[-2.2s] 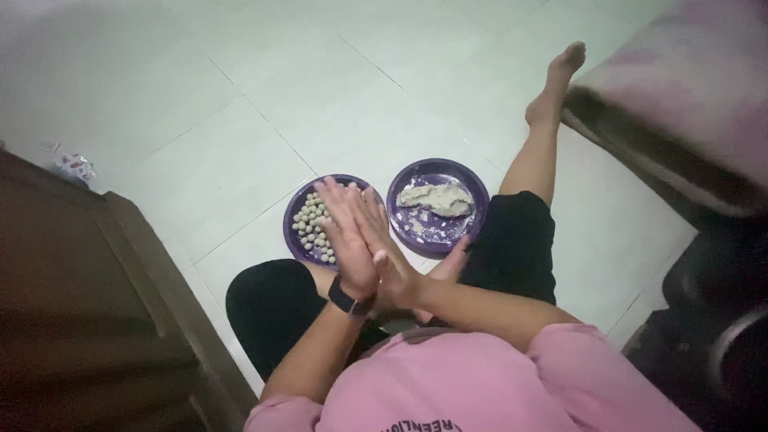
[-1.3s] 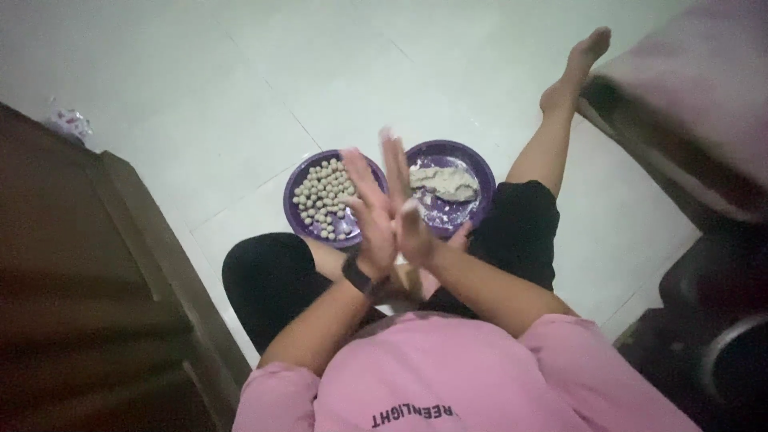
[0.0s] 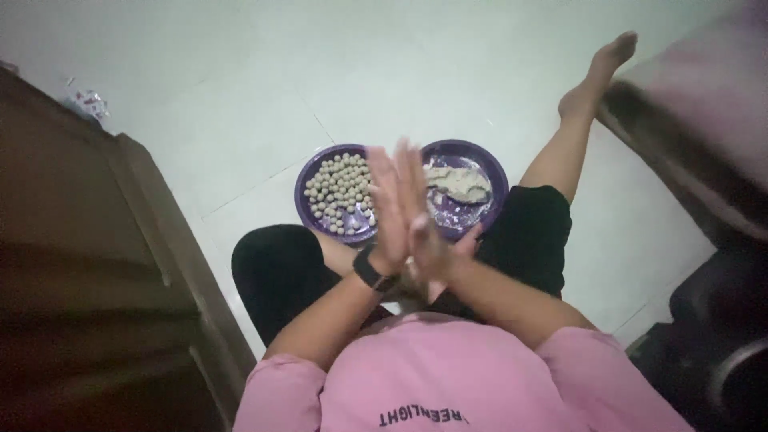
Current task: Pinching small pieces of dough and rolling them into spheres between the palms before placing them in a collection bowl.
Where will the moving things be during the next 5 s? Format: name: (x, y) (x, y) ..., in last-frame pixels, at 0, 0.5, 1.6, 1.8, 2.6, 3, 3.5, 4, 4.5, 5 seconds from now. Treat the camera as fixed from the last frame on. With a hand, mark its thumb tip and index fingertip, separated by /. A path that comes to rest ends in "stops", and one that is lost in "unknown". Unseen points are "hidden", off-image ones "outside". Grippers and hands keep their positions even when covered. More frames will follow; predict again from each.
left hand: (382, 191)/(372, 150) (399, 200)/(380, 158) (415, 209)/(390, 172) (414, 212)/(393, 171) (374, 203)/(365, 152) (388, 214)/(386, 164) (373, 204)/(373, 151) (371, 215)/(377, 154) (372, 211)/(367, 152) (387, 219)/(385, 158)
right hand: (448, 182)/(432, 128) (436, 201)/(427, 138) (424, 208)/(414, 151) (426, 192)/(429, 137) (453, 188)/(444, 121) (430, 213)/(418, 143) (459, 218)/(423, 137) (453, 194)/(432, 123) (440, 212)/(417, 136) (457, 204)/(449, 127)

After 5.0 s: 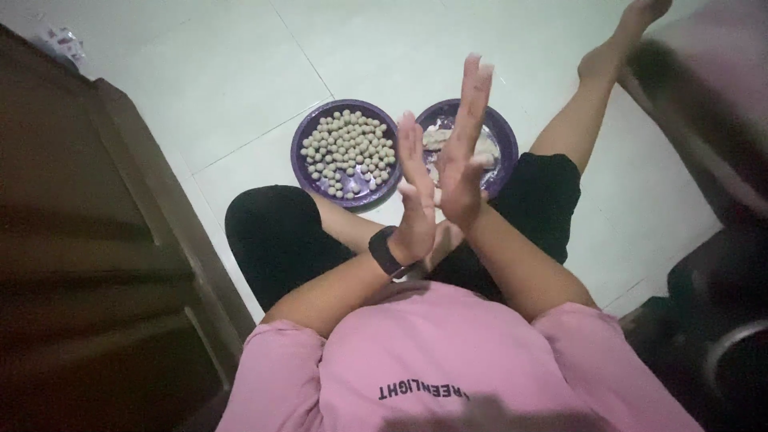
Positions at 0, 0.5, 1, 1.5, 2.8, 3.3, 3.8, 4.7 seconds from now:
small dough ball: (437, 197) (416, 205) (426, 197) (425, 210) (420, 212) (435, 201) (412, 213) (413, 211)
left hand: (398, 188)/(397, 122) (359, 166)/(372, 102) (402, 157)/(401, 120) (388, 159)/(398, 112) (377, 170)/(382, 114) (389, 187)/(394, 127) (404, 183)/(378, 122) (366, 179)/(372, 129)
right hand: (475, 175)/(472, 88) (448, 208)/(436, 117) (481, 143)/(471, 78) (470, 189)/(464, 104) (469, 191)/(447, 112) (469, 161)/(445, 103) (449, 172)/(441, 116) (457, 191)/(437, 110)

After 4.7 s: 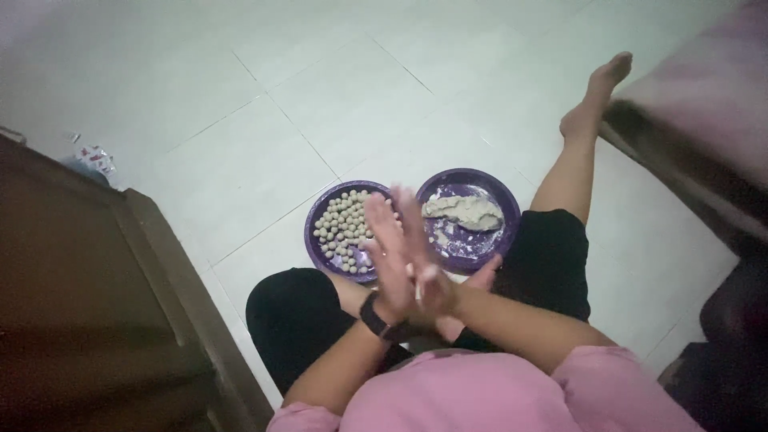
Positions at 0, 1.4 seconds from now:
right hand: (445, 250)/(418, 180) (429, 237)/(403, 179)

